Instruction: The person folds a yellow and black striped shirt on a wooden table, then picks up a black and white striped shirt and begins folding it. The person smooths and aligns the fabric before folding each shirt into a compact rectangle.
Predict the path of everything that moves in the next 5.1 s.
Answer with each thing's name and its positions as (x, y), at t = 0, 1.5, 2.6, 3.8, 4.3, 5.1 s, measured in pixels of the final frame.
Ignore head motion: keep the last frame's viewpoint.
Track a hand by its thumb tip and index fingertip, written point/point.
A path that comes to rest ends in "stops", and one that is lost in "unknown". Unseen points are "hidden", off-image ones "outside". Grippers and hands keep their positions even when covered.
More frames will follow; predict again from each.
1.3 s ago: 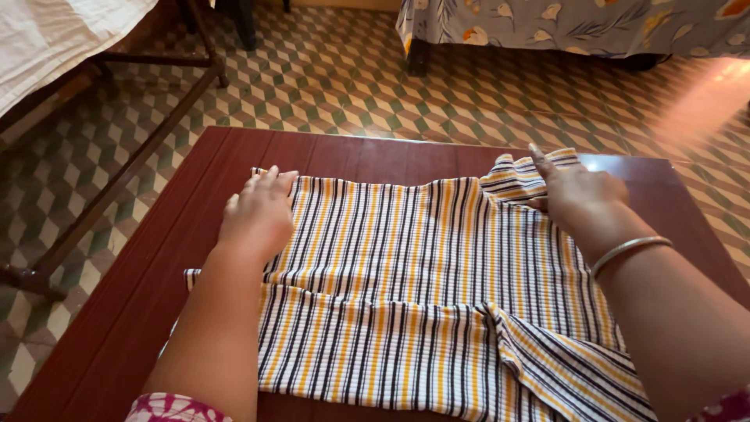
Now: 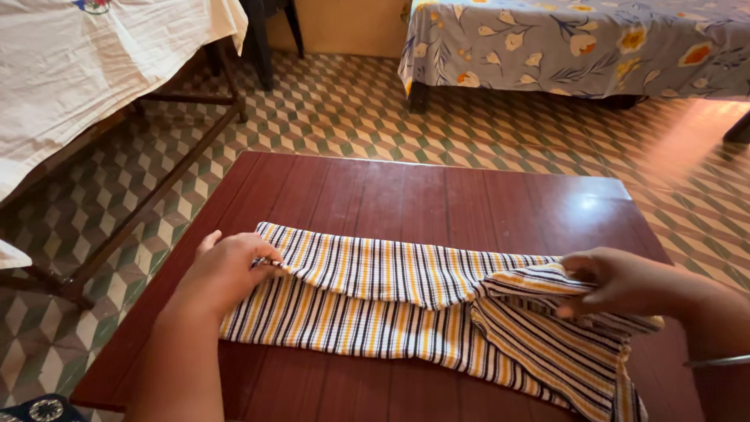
yellow and black striped shirt: (422, 305) (403, 306) (408, 302) (407, 303) (408, 297) (413, 307)
left hand: (277, 269)/(273, 260) (270, 282)/(272, 273) (249, 291)/(252, 271) (334, 265)/(318, 232) (248, 262)/(204, 269) (251, 259)/(237, 265)
right hand: (561, 312)/(560, 292) (487, 280)/(485, 253) (539, 338)/(517, 308) (495, 279)/(494, 246) (474, 265)/(473, 243) (331, 333)/(360, 283)

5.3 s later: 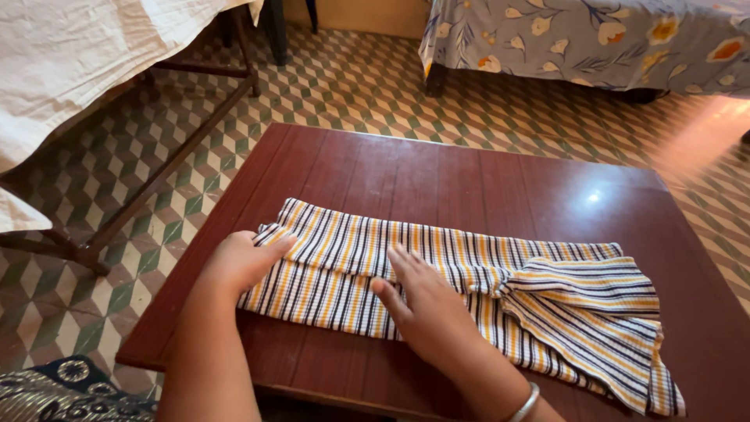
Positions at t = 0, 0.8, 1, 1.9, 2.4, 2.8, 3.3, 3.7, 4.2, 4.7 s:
yellow and black striped shirt: (445, 291) (486, 285) (488, 293) (558, 310) (562, 311) (556, 309) (554, 309) (549, 313) (541, 311) (486, 302)
left hand: (289, 242)/(268, 249) (461, 223)/(454, 217) (402, 220)/(391, 208) (507, 315)/(468, 247) (515, 343)/(496, 267) (461, 251)/(438, 219) (477, 283)/(460, 245) (467, 276)/(436, 242) (506, 287)/(471, 241) (426, 289)/(410, 279)
right hand: (377, 287)/(398, 251) (553, 223)/(498, 219) (500, 257)/(513, 234) (622, 277)/(643, 261) (468, 273)/(481, 239) (473, 267)/(488, 239) (487, 266)/(499, 240) (544, 270)/(570, 249) (537, 273)/(561, 251) (477, 266)/(501, 244)

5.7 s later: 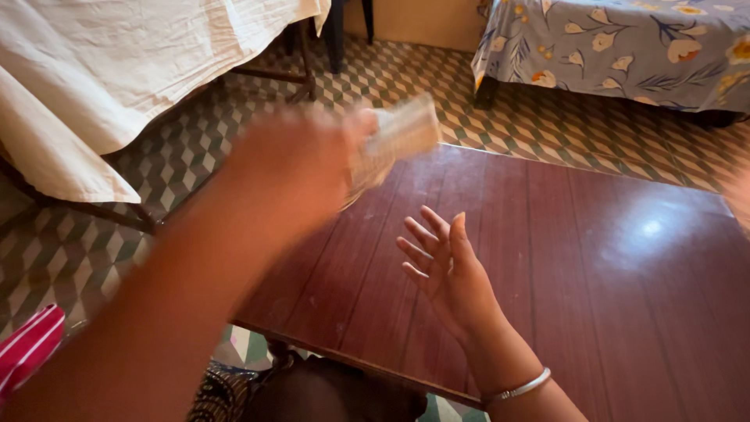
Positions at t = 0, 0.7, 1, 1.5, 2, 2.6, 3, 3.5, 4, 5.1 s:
yellow and black striped shirt: (387, 143) (339, 263) (346, 243) (354, 194) (357, 174) (359, 171) (355, 163) stops
left hand: (348, 166)/(349, 135) (367, 295)/(341, 238) (367, 257)/(348, 215) (372, 208)/(359, 172) (373, 185)/(362, 153) (352, 194)/(339, 177) (301, 243)/(282, 210) outside outside outside
right hand: (462, 218)/(422, 210) (351, 327)/(372, 274) (348, 333)/(367, 267) (346, 281)/(371, 224) (342, 255)/(371, 202) (347, 255)/(373, 201) (323, 272)/(341, 212) (138, 389)/(128, 294) outside outside

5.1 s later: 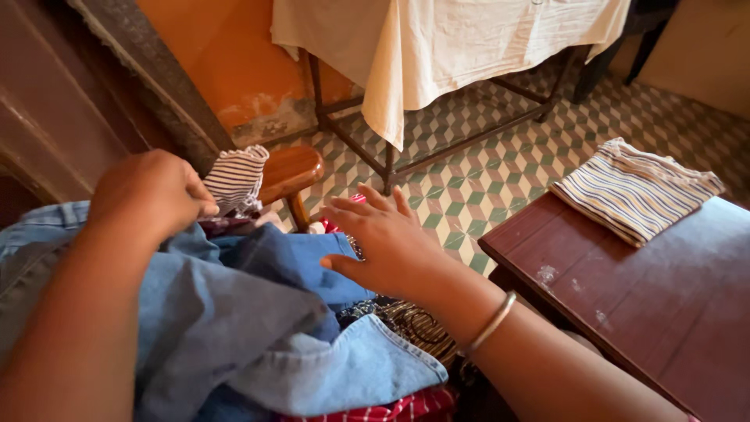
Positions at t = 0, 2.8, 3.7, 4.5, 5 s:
black and white striped shirt: (234, 179) (486, 144) outside outside outside
left hand: (207, 215)/(202, 206) (373, 128)/(358, 109) outside outside outside
right hand: (325, 265)/(324, 207) outside outside outside outside

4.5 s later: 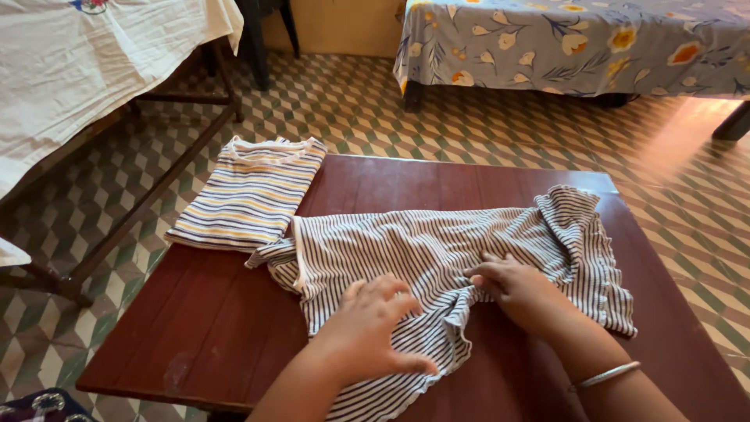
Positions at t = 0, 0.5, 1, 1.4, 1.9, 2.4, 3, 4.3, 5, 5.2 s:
black and white striped shirt: (445, 258) (451, 258) (456, 245) (468, 225) (468, 260) (448, 237) (442, 261) (466, 228) (453, 244) (459, 240)
left hand: (426, 371)/(412, 314) (413, 299)/(406, 283) (312, 232)/(305, 215) (295, 198)/(286, 174) (482, 210)/(442, 160) (238, 98)/(244, 48) (320, 140)/(310, 122) (349, 273)/(338, 269) (308, 307)/(290, 293) (314, 281)/(302, 270)
right hand: (470, 284)/(465, 270) (479, 319)/(465, 272) (562, 239)/(561, 223) (635, 197)/(616, 190) (486, 164)/(466, 151) outside (553, 174)/(573, 151) (521, 304)/(510, 293) (555, 333)/(562, 298) (550, 324)/(542, 299)

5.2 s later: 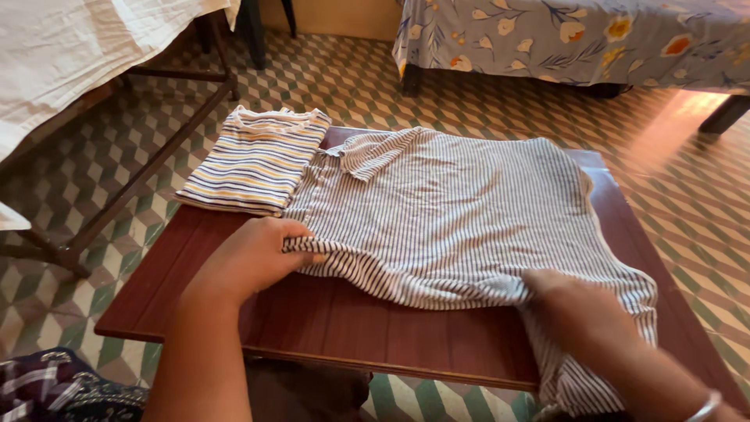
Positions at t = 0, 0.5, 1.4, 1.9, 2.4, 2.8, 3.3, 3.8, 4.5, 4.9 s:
black and white striped shirt: (457, 223) (459, 228) (452, 238) (461, 250) (469, 263) (467, 265) (462, 257) (458, 251) (448, 248) (448, 248)
left hand: (316, 256)/(304, 246) (275, 244)/(279, 227) (307, 234)/(288, 203) (357, 230)/(351, 205) (373, 228)/(343, 198) (352, 178)/(342, 172) (332, 236)/(327, 193) (327, 222)/(314, 209) (303, 209)/(302, 197) (295, 290)/(275, 225)
right hand: (541, 306)/(534, 282) (637, 274)/(629, 273) (580, 256)/(588, 221) (503, 315)/(509, 262) (492, 269)/(511, 234) (484, 269)/(497, 233) (475, 262)/(485, 225) (479, 257)/(485, 252) (566, 245)/(567, 243) (574, 297)/(586, 277)

